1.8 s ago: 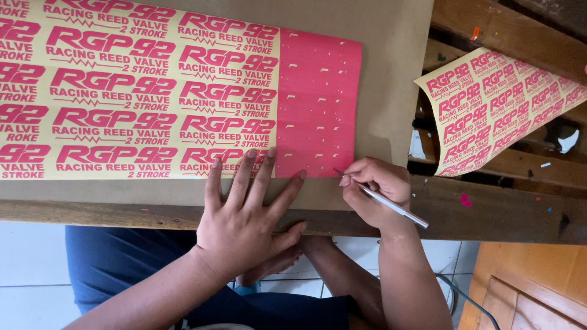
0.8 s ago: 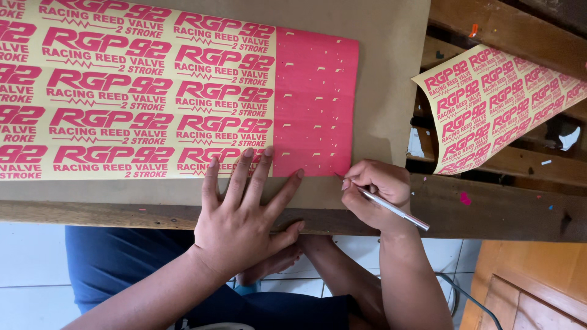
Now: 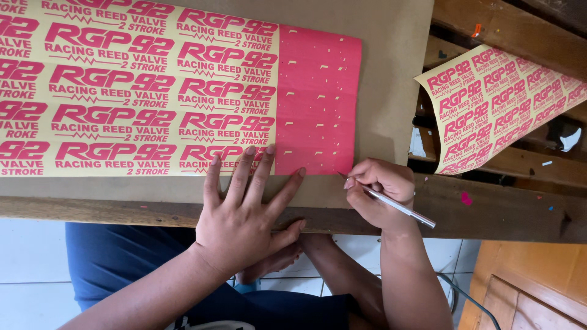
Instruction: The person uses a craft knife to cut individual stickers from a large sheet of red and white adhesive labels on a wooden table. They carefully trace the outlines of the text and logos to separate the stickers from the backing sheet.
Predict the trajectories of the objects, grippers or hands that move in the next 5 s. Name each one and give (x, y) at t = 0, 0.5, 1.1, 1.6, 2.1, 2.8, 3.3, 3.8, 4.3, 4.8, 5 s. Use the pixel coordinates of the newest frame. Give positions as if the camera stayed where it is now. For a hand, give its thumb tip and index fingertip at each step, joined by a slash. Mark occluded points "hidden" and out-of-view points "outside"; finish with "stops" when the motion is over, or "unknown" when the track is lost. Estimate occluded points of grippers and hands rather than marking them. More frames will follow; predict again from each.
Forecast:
silver craft knife: (391, 202) (392, 200) (393, 199) (390, 200) (391, 198) (389, 200) (389, 201) (389, 201) (414, 197) (435, 165) (459, 145)
large pink and yellow sticker sheet: (174, 94) (174, 94) (174, 94) (174, 93) (174, 93) (175, 93) (174, 93) (174, 94) (173, 95) (170, 77) (173, 70)
left hand: (306, 219)/(304, 170) (306, 220)/(303, 170) (307, 219)/(304, 170) (307, 219)/(304, 169) (306, 218)/(303, 169) (307, 219)/(304, 169) (306, 220)/(304, 171) (306, 221)/(304, 170) (306, 222)/(303, 171) (312, 204)/(308, 153) (323, 201)/(322, 149)
right hand: (353, 180)/(364, 192) (352, 179)/(368, 191) (352, 178)/(369, 191) (352, 180)/(357, 191) (349, 179)/(364, 191) (352, 179)/(362, 191) (351, 180)/(360, 193) (351, 180)/(363, 193) (369, 182)/(387, 192) (393, 141)/(406, 153) (416, 122)/(428, 129)

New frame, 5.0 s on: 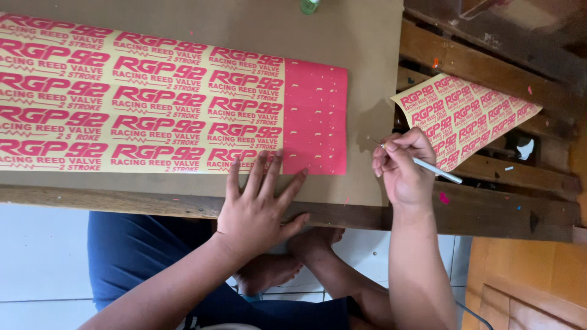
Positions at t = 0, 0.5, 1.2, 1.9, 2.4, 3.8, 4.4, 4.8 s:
silver craft knife: (424, 164) (345, 82) (395, 77) (391, 66) (383, 89) (416, 89) (415, 65) (413, 65)
large pink and yellow sticker sheet: (179, 108) (267, 136) (242, 107) (173, 73) (165, 106) (199, 97) stops
left hand: (308, 216)/(305, 170) (386, 266)/(388, 222) (360, 203)/(358, 169) (309, 160)/(297, 111) (309, 127)/(301, 87) (345, 79)/(317, 70) (345, 85)/(319, 67) (345, 86)/(318, 67)
right hand: (387, 145)/(398, 151) (320, 75)/(324, 73) (374, 60)/(364, 63) (376, 61)/(374, 61) (357, 102)/(363, 75) (379, 84)/(381, 74) (376, 66)/(374, 75) (374, 64)/(372, 75)

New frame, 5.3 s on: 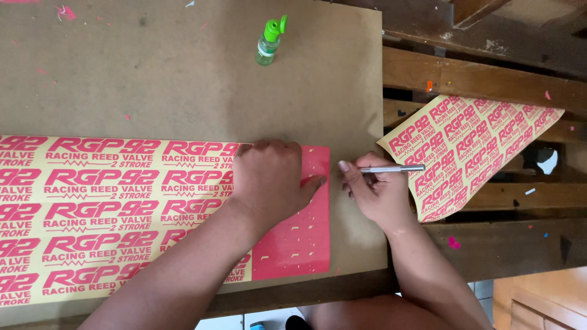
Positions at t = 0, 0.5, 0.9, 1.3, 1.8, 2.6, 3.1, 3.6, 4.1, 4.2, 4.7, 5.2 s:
silver craft knife: (381, 169) (384, 169) (382, 170) (381, 169) (381, 170) (389, 170) (382, 177) (366, 177) (364, 175) (363, 174) stops
left hand: (315, 186)/(287, 167) (316, 185)/(286, 166) (316, 185)/(287, 166) (315, 185)/(288, 165) (314, 183)/(295, 157) (322, 179)/(304, 155) (320, 168)/(309, 156) (327, 170)/(314, 159) (323, 168)/(313, 168) (321, 168)/(312, 166) (331, 170)/(313, 159) (320, 165)/(312, 161)
right hand: (345, 165)/(346, 176) (345, 164)/(346, 177) (342, 165)/(344, 178) (342, 165)/(343, 177) (341, 165)/(343, 176) (350, 164)/(346, 164) (364, 154)/(355, 152) (327, 185)/(347, 150) (328, 184)/(346, 149) stops

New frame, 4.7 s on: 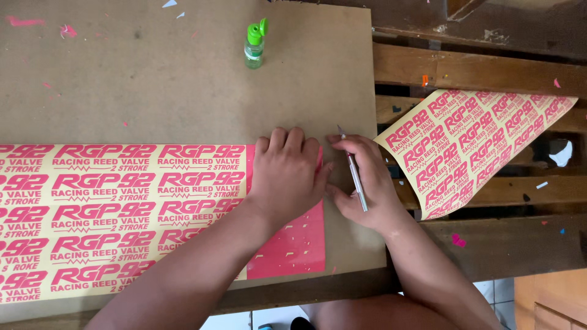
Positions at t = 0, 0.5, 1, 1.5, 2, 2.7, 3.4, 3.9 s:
silver craft knife: (354, 171) (355, 167) (351, 159) (353, 158) (358, 158) (349, 158) (343, 158) (344, 156)
left hand: (325, 168)/(306, 158) (314, 164)/(305, 160) (314, 166)/(306, 155) (313, 163)/(310, 155) (308, 156)/(304, 140) (307, 163)/(297, 128) (306, 164)/(296, 125) (305, 163)/(296, 123)
right hand: (324, 183)/(335, 146) (322, 179)/(336, 142) (321, 157)/(337, 133) (322, 159)/(338, 133) (327, 161)/(341, 134) (325, 157)/(331, 134) (319, 155)/(327, 132) (317, 153)/(328, 130)

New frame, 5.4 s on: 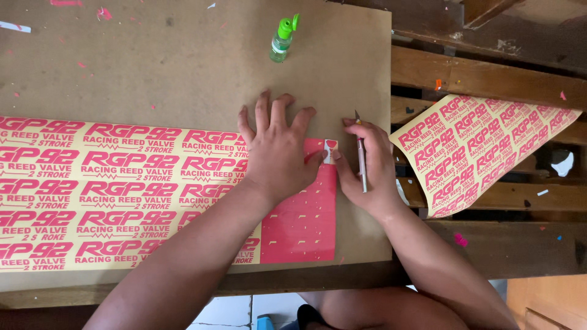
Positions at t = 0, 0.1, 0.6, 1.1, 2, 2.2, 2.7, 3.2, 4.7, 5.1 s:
silver craft knife: (361, 154) (362, 154) (362, 153) (365, 153) (360, 152) (372, 147) (362, 148) (354, 146) (358, 152) (352, 152)
left hand: (320, 157)/(311, 115) (320, 157)/(311, 115) (318, 157)/(311, 117) (317, 157)/(312, 118) (317, 156)/(317, 120) (319, 156)/(320, 123) (319, 156)/(333, 141) (319, 156)/(325, 152) stops
right hand: (337, 150)/(346, 129) (338, 149)/(346, 129) (335, 153)/(345, 128) (332, 155)/(348, 128) (330, 153)/(348, 128) (342, 146)/(354, 124) (338, 146)/(350, 124) (335, 141)/(342, 121) (330, 152)/(339, 127) (325, 154)/(337, 128)

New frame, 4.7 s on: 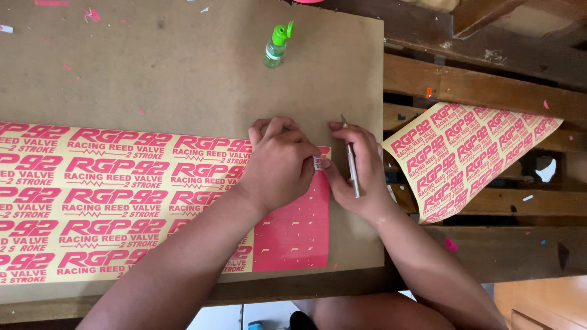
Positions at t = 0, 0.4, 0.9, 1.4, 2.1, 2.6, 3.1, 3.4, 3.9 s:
silver craft knife: (351, 159) (346, 158) (352, 158) (373, 179) (371, 175) stops
right hand: (323, 158)/(333, 134) (319, 160)/(331, 135) (320, 158)/(337, 135) (341, 159)/(341, 155) (338, 161)/(341, 168) (338, 160)/(341, 168) (339, 161)/(342, 168) (336, 164)/(341, 170) (334, 163)/(337, 167)

